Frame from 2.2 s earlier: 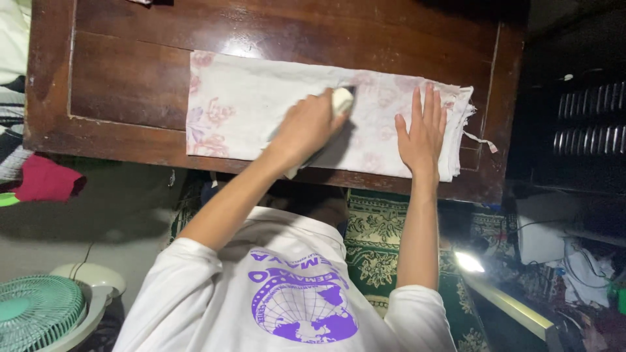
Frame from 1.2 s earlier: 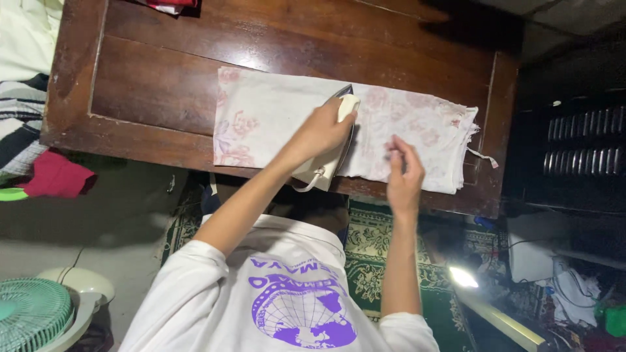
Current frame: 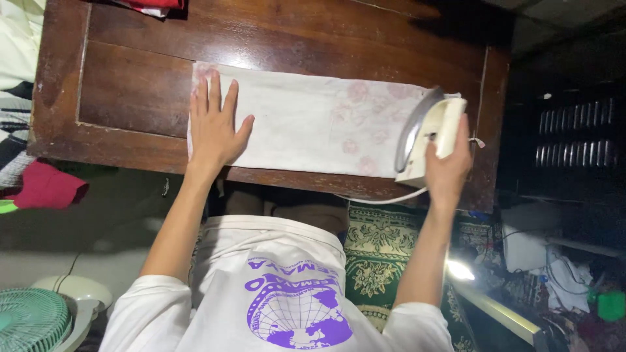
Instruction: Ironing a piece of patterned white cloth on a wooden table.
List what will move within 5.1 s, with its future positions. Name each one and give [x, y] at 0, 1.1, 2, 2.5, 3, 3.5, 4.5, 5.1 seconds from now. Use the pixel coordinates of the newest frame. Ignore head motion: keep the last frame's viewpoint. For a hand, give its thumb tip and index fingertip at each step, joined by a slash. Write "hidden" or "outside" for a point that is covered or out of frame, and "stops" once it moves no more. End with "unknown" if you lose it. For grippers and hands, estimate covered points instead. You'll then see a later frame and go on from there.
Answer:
cream electric iron: [430, 139] [443, 140] [437, 147] [353, 126] [380, 114] [331, 117] [368, 113] [352, 109]
left hand: [253, 118]/[234, 81] [259, 114]/[237, 72] [275, 129]/[258, 87] [268, 129]/[248, 89] [265, 134]/[239, 96] [234, 118]/[209, 79] [209, 115]/[175, 76] [205, 117]/[171, 77]
right hand: [431, 144]/[463, 111] [446, 147]/[480, 117] [439, 155]/[474, 126] [356, 136]/[374, 98] [384, 122]/[403, 85] [337, 126]/[347, 86] [370, 126]/[387, 89] [357, 117]/[372, 77]

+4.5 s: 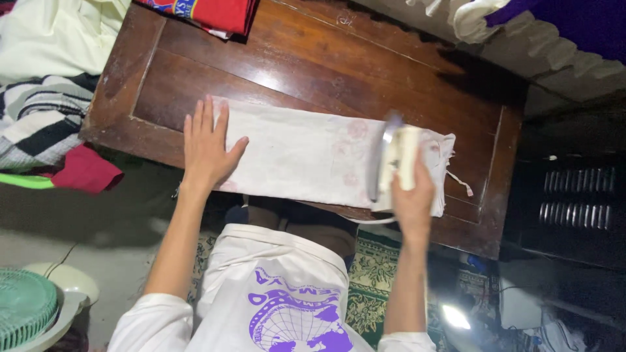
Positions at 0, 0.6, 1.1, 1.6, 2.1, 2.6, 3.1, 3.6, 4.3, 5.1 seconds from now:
cream electric iron: [395, 164] [380, 158] [378, 160] [409, 170] [415, 170] [396, 172] [437, 178] [374, 169] [416, 185] [455, 211]
left hand: [248, 141]/[225, 102] [244, 142]/[222, 103] [285, 147]/[281, 114] [301, 155]/[295, 119] [291, 147]/[280, 113] [276, 147]/[261, 109] [285, 145]/[272, 110] [296, 152]/[291, 118] [323, 159]/[324, 128] [347, 171]/[347, 134]
right hand: [395, 176]/[416, 146] [383, 165]/[403, 133] [382, 171]/[401, 141] [409, 179]/[437, 150] [410, 183]/[434, 155] [397, 179]/[422, 147] [435, 188]/[470, 162] [377, 180]/[396, 146] [414, 198]/[442, 171] [455, 218]/[484, 195]

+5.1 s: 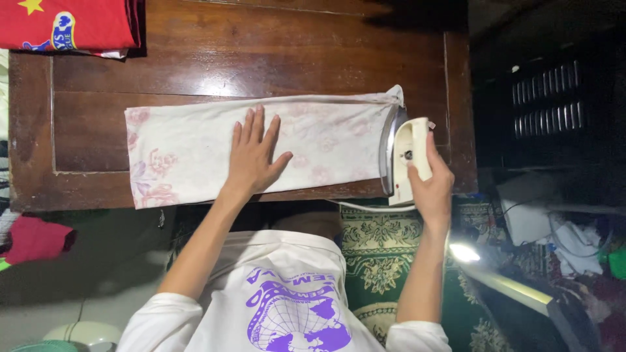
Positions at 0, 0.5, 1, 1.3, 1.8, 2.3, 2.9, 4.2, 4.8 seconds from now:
cream electric iron: [407, 157] [275, 132] [383, 148] [409, 151] [329, 132] [428, 144] [477, 169] [470, 162] [470, 162]
white cloth with pink floral pattern: [268, 149] [268, 149] [268, 149] [268, 149] [268, 149] [268, 149] [268, 149] [295, 151] [301, 147]
left hand: [287, 151]/[274, 113] [213, 147]/[184, 109] [213, 146]/[183, 108] [218, 142]/[191, 107] [223, 146]/[189, 107] [238, 141]/[207, 101] [365, 169]/[365, 130] [395, 138]/[410, 123] [358, 145]/[370, 137]
right hand: [409, 164]/[431, 131] [288, 146]/[290, 105] [388, 156]/[407, 126] [412, 164]/[441, 134] [334, 142]/[346, 105] [431, 154]/[464, 128] [435, 174]/[450, 176] [384, 190]/[400, 175] [385, 177]/[396, 158]

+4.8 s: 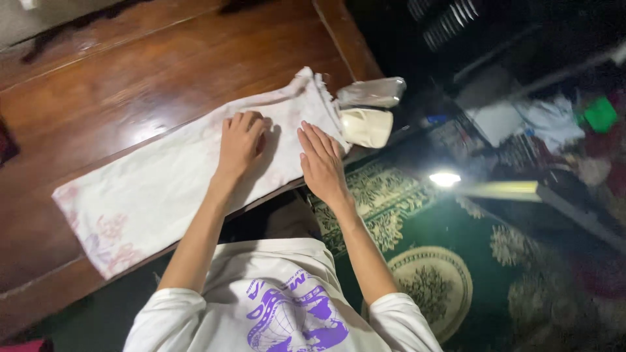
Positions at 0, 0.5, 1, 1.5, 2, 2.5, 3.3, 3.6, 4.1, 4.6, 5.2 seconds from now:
white cloth with pink floral pattern: [205, 168] [207, 165] [192, 163] [192, 163] [192, 163] [192, 163] [183, 175] [174, 176] [184, 175] stops
left hand: [262, 137]/[268, 125] [199, 179]/[186, 159] [169, 205]/[144, 199] [154, 194]/[106, 181] [131, 187]/[94, 173] [137, 209]/[92, 197] [91, 295]/[76, 280] [62, 294]/[45, 275] [91, 215]/[69, 196] [192, 179]/[168, 154] [117, 182]/[97, 164]
right hand: [302, 154]/[302, 131] [246, 142]/[249, 114] [209, 162]/[194, 118] [244, 100]/[246, 64] [224, 112]/[235, 71] [239, 109]/[244, 71] [265, 134]/[263, 104] [280, 130]/[283, 103] [266, 104]/[262, 73] [329, 137]/[320, 137] [265, 99]/[259, 81]

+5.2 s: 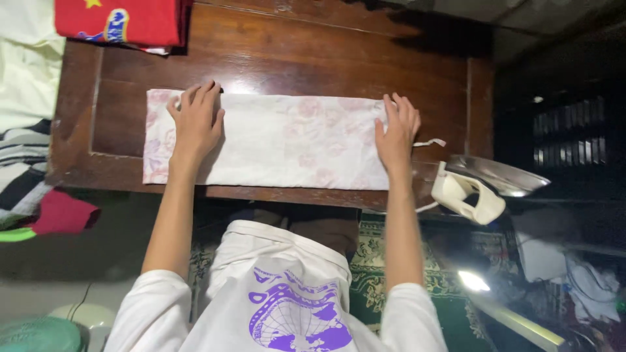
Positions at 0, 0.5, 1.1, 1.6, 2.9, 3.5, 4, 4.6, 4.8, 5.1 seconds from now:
cream electric iron: [481, 187] [481, 187] [481, 187] [481, 187] [481, 187] [474, 180] [467, 181] [233, 109] [236, 95] [326, 102]
white cloth with pink floral pattern: [278, 141] [300, 137] [303, 71] [295, 122] [303, 105] stops
left hand: [222, 113]/[220, 90] [185, 112]/[180, 102] [100, 84]/[86, 67] [161, 177]/[159, 182] [275, 144]/[255, 102] [301, 175]/[286, 130] [242, 164]/[220, 126] [219, 111]/[205, 80] stops
right hand: [381, 118]/[386, 100] [422, 109]/[422, 100] [532, 128]/[526, 114] [422, 177]/[411, 177] [371, 131]/[392, 107] [433, 197]/[458, 196] [480, 196]/[490, 191] [266, 118]/[272, 103] [279, 113]/[287, 95] [377, 115]/[385, 104]

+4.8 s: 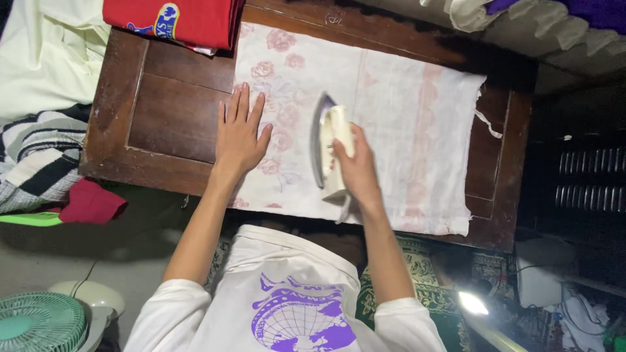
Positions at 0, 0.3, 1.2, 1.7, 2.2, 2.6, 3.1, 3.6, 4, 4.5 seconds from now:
cream electric iron: [333, 147] [417, 164] [426, 201] [460, 202] [431, 148] [441, 140] [405, 95] [465, 103] [420, 136] [462, 163]
left hand: [269, 128]/[261, 95] [269, 128]/[261, 94] [312, 168]/[306, 131] [312, 139]/[303, 107] [312, 124]/[303, 83] [305, 96]/[297, 65] [312, 83]/[306, 47] [315, 83]/[308, 50] [334, 153]/[330, 113] [331, 160]/[325, 120]
right hand: [335, 142]/[344, 125] [430, 159]/[438, 147] [433, 196]/[441, 179] [462, 197]/[470, 181] [437, 139]/[447, 121] [446, 128]/[455, 110] [410, 82]/[423, 62] [477, 91]/[482, 78] [425, 129]/[440, 109] [468, 151]/[476, 136]

